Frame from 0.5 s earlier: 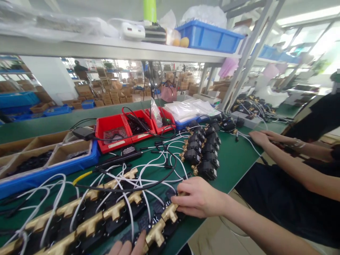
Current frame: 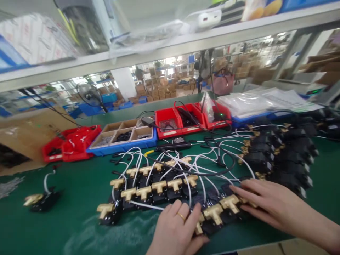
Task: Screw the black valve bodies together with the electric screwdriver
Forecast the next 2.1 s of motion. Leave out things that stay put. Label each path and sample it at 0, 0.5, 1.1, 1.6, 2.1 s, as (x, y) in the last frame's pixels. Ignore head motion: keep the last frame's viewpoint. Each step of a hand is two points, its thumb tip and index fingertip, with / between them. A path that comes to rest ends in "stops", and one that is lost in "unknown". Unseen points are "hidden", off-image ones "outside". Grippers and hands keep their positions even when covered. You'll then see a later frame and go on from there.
black valve body with brass fitting and white cable: (195, 225) (175, 230) (175, 230) (174, 229) (155, 229)
left hand: (205, 235)/(199, 205) (110, 175)/(115, 173) (121, 163)/(121, 165) (125, 159)/(127, 154) (115, 160)/(121, 157)
right hand: (244, 203)/(230, 190) (251, 197)/(236, 177) (189, 217)/(178, 206) (152, 218)/(149, 215) (131, 224)/(133, 223)

